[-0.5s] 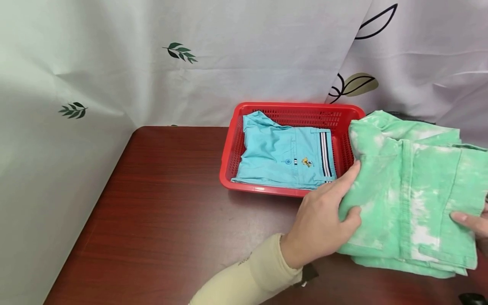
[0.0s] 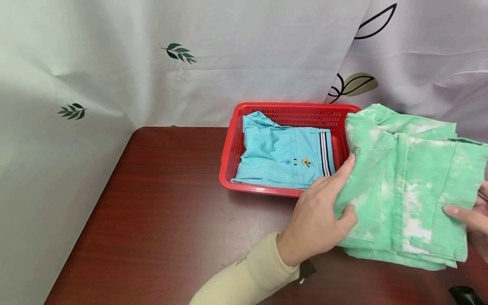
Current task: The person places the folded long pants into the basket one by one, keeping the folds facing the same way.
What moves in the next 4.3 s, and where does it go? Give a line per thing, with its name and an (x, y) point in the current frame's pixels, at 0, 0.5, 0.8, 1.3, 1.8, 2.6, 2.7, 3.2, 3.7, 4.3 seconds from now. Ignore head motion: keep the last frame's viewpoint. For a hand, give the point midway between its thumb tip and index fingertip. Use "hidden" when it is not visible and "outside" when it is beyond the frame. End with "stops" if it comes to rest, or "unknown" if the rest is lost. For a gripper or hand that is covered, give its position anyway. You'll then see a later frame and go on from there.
folded green tie-dye pants: (408, 188) (401, 181) (394, 177) (382, 173) (374, 168) (359, 160) (356, 159) (344, 154) (335, 150) (324, 141)
left hand: (352, 181) (344, 175) (337, 171) (329, 165) (323, 161) (308, 151) (306, 150) (297, 144) (289, 141) (279, 134)

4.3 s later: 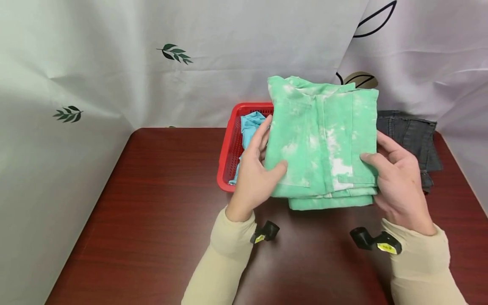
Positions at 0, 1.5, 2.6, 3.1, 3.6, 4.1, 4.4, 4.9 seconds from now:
folded green tie-dye pants: (323, 142) (306, 137) (302, 142) (301, 143) (301, 144) stops
left hand: (277, 136) (266, 133) (264, 136) (264, 137) (262, 138) (261, 140) (260, 141) (261, 144)
right hand: (363, 139) (342, 134) (339, 136) (337, 137) (334, 138) (330, 142) (328, 143) (326, 145)

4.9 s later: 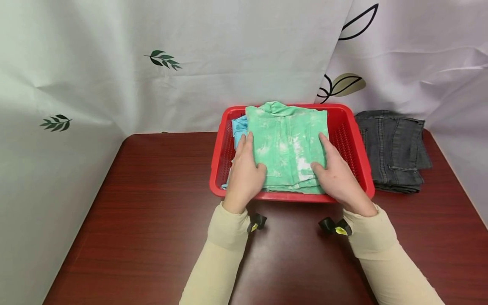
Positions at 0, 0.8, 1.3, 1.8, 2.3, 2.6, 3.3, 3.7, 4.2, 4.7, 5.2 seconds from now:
left hand: (252, 147) (255, 152) (254, 153) (255, 156) unknown
right hand: (316, 147) (312, 150) (309, 153) (309, 153) (309, 154) (309, 153) (312, 147) (316, 144) (324, 139) (336, 134) (348, 132)

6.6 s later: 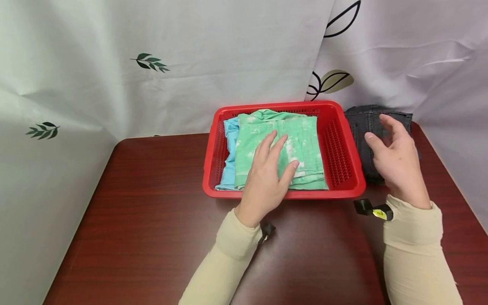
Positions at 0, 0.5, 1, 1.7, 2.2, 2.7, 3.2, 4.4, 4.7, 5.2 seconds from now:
folded dark gray jeans: (380, 144) (380, 144) (380, 144) (380, 144) (380, 145) (380, 151) (382, 159) (384, 172) stops
left hand: (290, 149) (303, 155) (316, 166) (324, 172) (328, 177) (340, 185) (362, 206) (367, 210) stops
right hand: (377, 121) (384, 123) (382, 130) (381, 150) (382, 159) (387, 170) (388, 179) (397, 194) stops

